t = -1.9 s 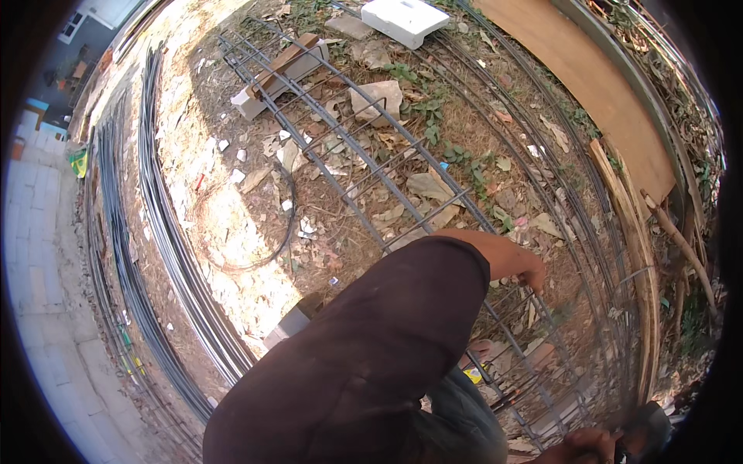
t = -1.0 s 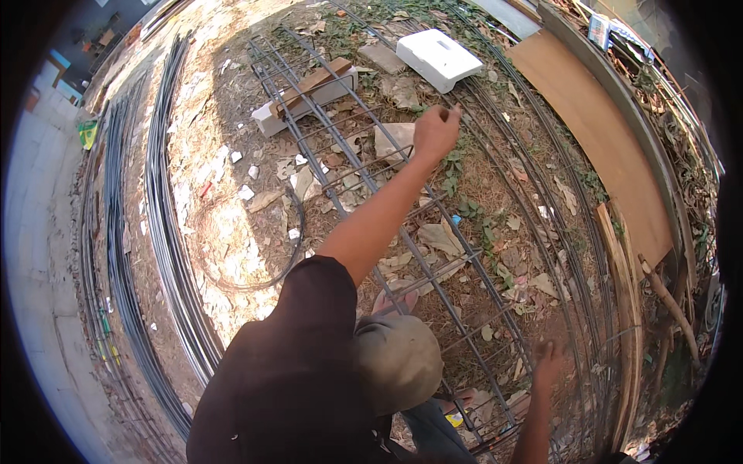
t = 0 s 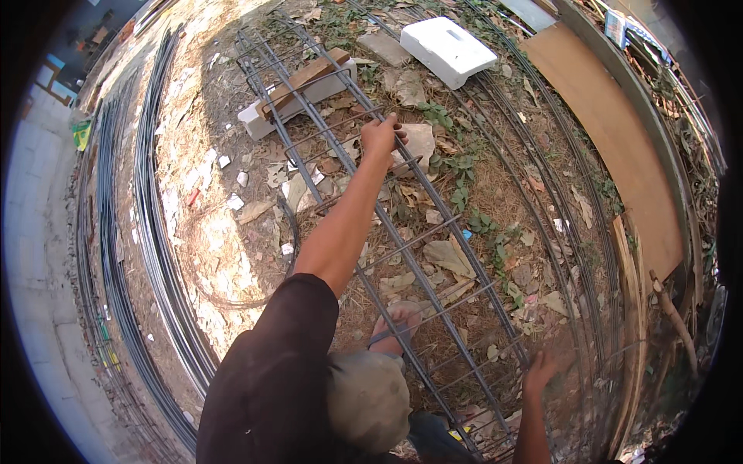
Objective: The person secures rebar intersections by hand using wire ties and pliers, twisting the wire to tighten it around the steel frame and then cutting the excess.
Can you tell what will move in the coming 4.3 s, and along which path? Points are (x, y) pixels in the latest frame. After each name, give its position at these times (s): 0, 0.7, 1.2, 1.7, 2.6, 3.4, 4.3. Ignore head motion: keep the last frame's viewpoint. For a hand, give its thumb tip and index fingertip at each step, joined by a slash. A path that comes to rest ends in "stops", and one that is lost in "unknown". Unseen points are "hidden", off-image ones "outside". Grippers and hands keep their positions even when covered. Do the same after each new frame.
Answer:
long steel rebar rod: (397, 144) (410, 161) (404, 178) (492, 276) (463, 239) (440, 204) (444, 187)
left hand: (395, 115)/(395, 122) (374, 98)/(382, 114) (372, 102)/(361, 120) (561, 342)/(552, 319) (537, 357)/(507, 354) (531, 373)/(512, 354) (533, 370)/(514, 357)
right hand: (545, 350)/(539, 354) (545, 349)/(538, 351) (589, 365)/(586, 358) (544, 399)/(540, 395) (522, 383)/(529, 377) stops

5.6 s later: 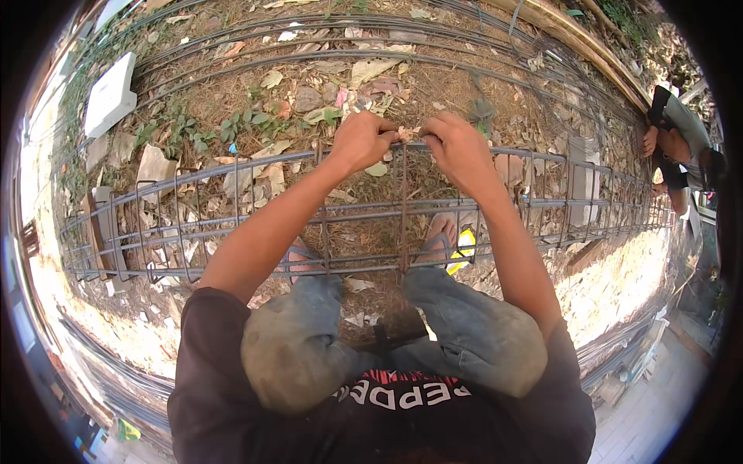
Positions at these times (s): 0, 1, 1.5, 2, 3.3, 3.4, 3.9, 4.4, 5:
long steel rebar rod: (221, 169) (228, 171) hidden hidden (208, 178) (207, 180) (196, 175) (172, 185) (163, 188)
left hand: (395, 136)/(394, 132) (380, 126)/(374, 136) (385, 134)/(365, 152) (390, 136)/(366, 154) (211, 152)/(212, 175) (216, 158)/(216, 184) (213, 159)/(231, 159) (217, 159)/(236, 155) (203, 151)/(213, 160)
right hand: (427, 139)/(428, 137) (402, 155)/(396, 141) (399, 151)/(396, 142) (401, 151)/(394, 144) (421, 151)/(421, 141) (421, 151)/(421, 141) (428, 145)/(425, 135) stops

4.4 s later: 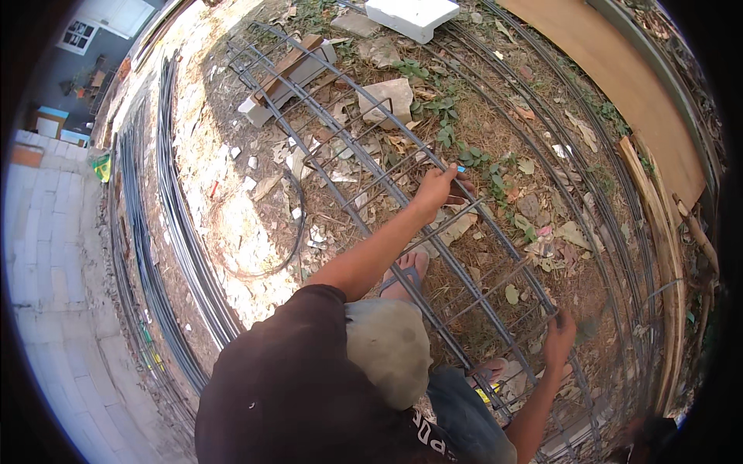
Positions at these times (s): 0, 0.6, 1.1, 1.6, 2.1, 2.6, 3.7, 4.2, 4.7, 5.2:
long steel rebar rod: (406, 132) (400, 125) (397, 120) (453, 172) (447, 169) (463, 181) (468, 187) (474, 192) (482, 196) (470, 190)
left hand: (455, 165)/(464, 178) (455, 149)/(452, 162) (458, 147)/(458, 163) (443, 141)/(445, 154) (442, 142)/(443, 153) (474, 174)/(451, 166) (536, 305)/(529, 296) (538, 302)/(539, 295) stops
right hand: (555, 320)/(559, 314) (555, 319)/(559, 312) (554, 322)/(557, 316) (548, 321)/(554, 309) (540, 310)/(550, 304) (540, 313)/(550, 307) (538, 308)/(546, 307) (542, 315)/(553, 309) (555, 317)/(559, 309) (538, 324)/(541, 326)

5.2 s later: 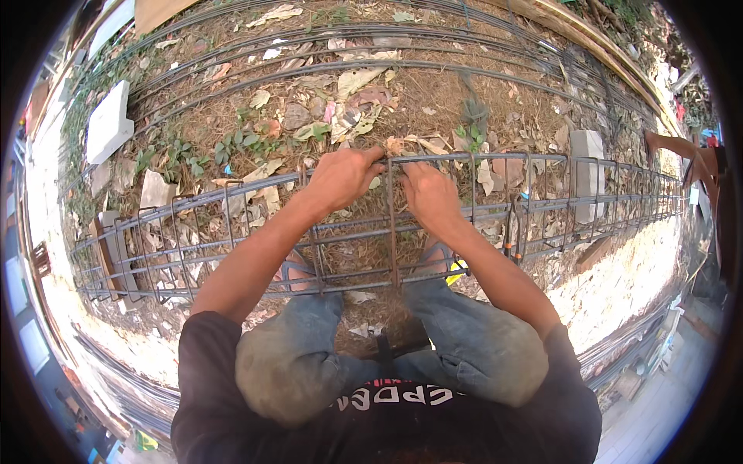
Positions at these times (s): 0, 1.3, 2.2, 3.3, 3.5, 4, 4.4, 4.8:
pliers with black and orange handles: (512, 230) (512, 230) (512, 230) (512, 230) (512, 230) (514, 237) (516, 236) (546, 202)
long steel rebar rod: (215, 195) (206, 201) (208, 198) (212, 196) (205, 204) (230, 193) (225, 193) (223, 197)
left hand: (380, 168)/(375, 161) (381, 167)/(374, 167) (404, 195)/(381, 163) (409, 180)/(376, 174) (404, 181)/(372, 172) (399, 176)/(370, 165) (391, 168)/(366, 168) (394, 163)/(367, 167)
right hand: (405, 179)/(411, 176) (399, 157)/(396, 152) (406, 147)/(410, 148) (408, 147)/(408, 128) (506, 190)/(518, 175) (508, 263)/(524, 254) (506, 261)/(515, 259) (538, 232)/(541, 221)

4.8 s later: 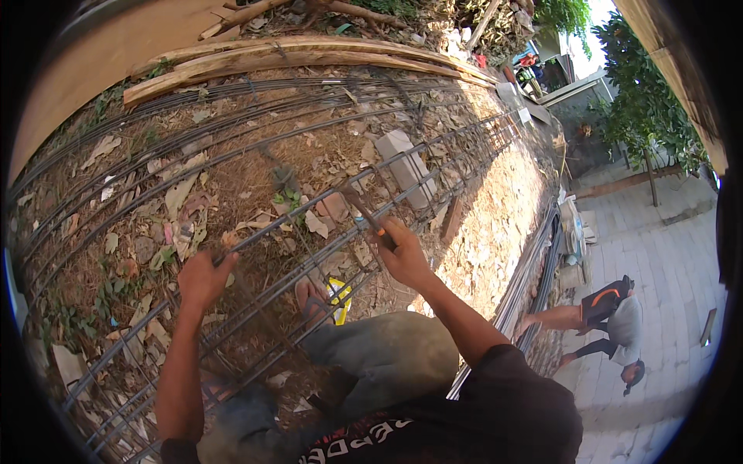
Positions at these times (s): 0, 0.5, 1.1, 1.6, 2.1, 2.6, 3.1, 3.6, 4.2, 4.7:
pliers with black and orange handles: (369, 218) (241, 194) (217, 213) (256, 247) (212, 230) (237, 219) (227, 223) (230, 259) (241, 224) (207, 198)
left hand: (236, 255)/(218, 268) (245, 257)/(226, 276) (248, 254)/(230, 269) (257, 267)/(229, 271) (252, 259)/(232, 268) (253, 259)/(238, 265) (253, 259)/(236, 265) (259, 264)/(243, 262) (291, 252)/(250, 205) (252, 203)/(257, 200)
right hand: (380, 243)/(377, 234) (277, 161)/(252, 165) (245, 171)/(227, 172) (303, 250)/(296, 227) (255, 193)/(229, 188) (276, 198)/(263, 198) (259, 210)/(275, 199) (265, 256)/(285, 240) (277, 225)/(288, 211) (192, 153)/(225, 172)

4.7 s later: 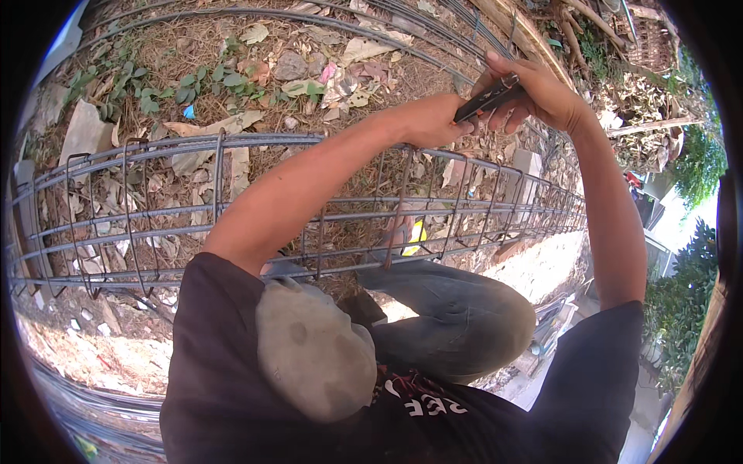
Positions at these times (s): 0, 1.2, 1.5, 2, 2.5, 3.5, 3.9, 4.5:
pliers with black and orange handles: (478, 106) (462, 101) (453, 95) (438, 97) (438, 88) (442, 81) (441, 88) (464, 100)
left hand: (470, 130)/(466, 128) (416, 153)/(398, 112) (459, 110)/(440, 102) (452, 81)/(436, 97) (454, 80)/(434, 94) (457, 104)/(448, 89) (451, 113)/(446, 99) (414, 149)/(379, 118)
right hand: (488, 57)/(481, 91) (474, 66)/(464, 64) (499, 51)/(479, 65) (498, 65)/(461, 54) (482, 41)/(458, 46) (459, 35)/(454, 48) (465, 32)/(445, 45) (492, 84)/(473, 63)

